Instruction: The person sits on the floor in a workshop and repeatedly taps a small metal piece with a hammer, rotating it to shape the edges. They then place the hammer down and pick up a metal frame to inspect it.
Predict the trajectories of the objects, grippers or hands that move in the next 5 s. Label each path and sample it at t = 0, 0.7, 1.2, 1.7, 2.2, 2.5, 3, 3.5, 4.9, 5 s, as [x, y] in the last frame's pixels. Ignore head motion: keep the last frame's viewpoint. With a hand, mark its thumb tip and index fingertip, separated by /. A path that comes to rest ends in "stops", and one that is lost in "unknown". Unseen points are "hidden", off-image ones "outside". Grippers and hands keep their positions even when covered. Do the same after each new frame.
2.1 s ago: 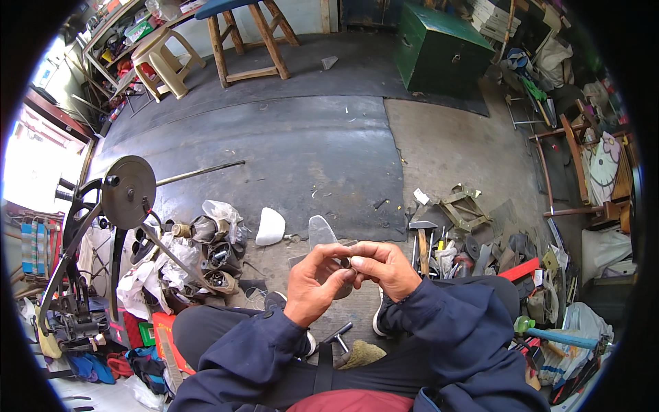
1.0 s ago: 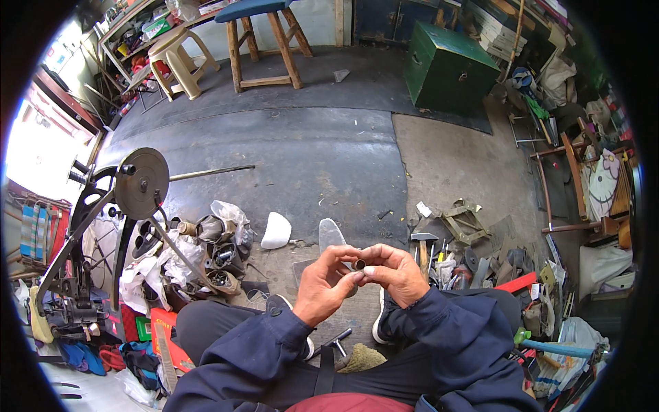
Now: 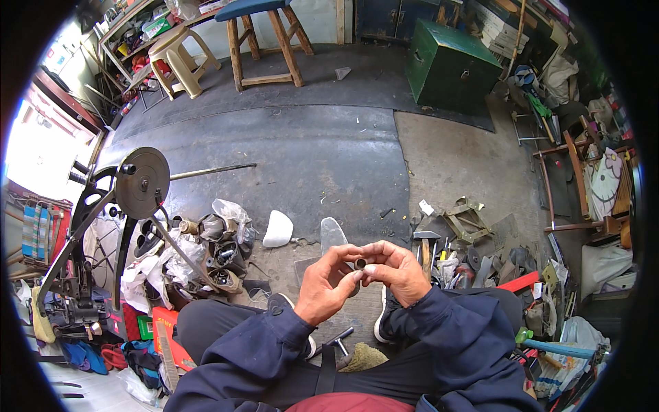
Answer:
right hand: [368, 267]/[362, 251] [365, 266]/[357, 253] [364, 266]/[355, 254] [366, 263]/[359, 251] [366, 264]/[358, 254] [370, 260]/[362, 249] [367, 263]/[361, 251] [367, 260]/[361, 251] [357, 265]/[357, 272] [357, 265]/[357, 273]

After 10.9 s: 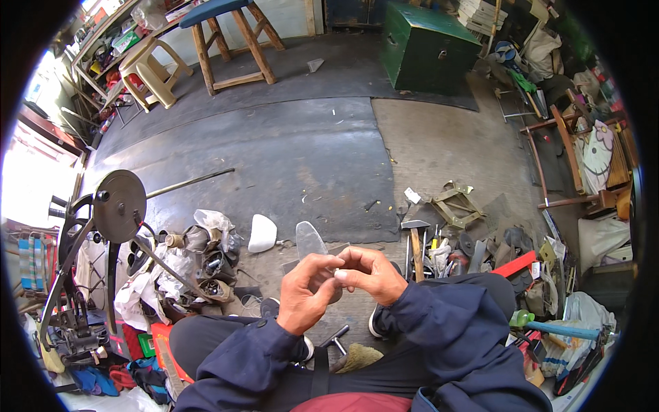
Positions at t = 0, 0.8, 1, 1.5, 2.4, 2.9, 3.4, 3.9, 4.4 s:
small metal ring: [336, 271] [338, 267] [390, 216] [415, 216] [440, 207] hidden hidden hidden hidden
iron shoe last stand: [312, 246] [312, 246] [312, 246] [312, 246] [312, 246] [312, 246] [329, 265] [320, 229] [242, 221]
left hand: [340, 277]/[339, 263] [340, 279]/[336, 256] [344, 283]/[340, 258] [354, 298]/[360, 275] [342, 271]/[350, 265] [348, 273]/[342, 250] [333, 277]/[323, 256] [332, 218]/[333, 232] [245, 198]/[244, 208]
right hand: [339, 273]/[333, 269] [341, 261]/[338, 258] [394, 213]/[389, 209] [412, 216]/[418, 214] [440, 205]/[443, 205] [436, 232]/[420, 185] [385, 256]/[377, 226] [382, 256]/[376, 231] [376, 266]/[375, 245]

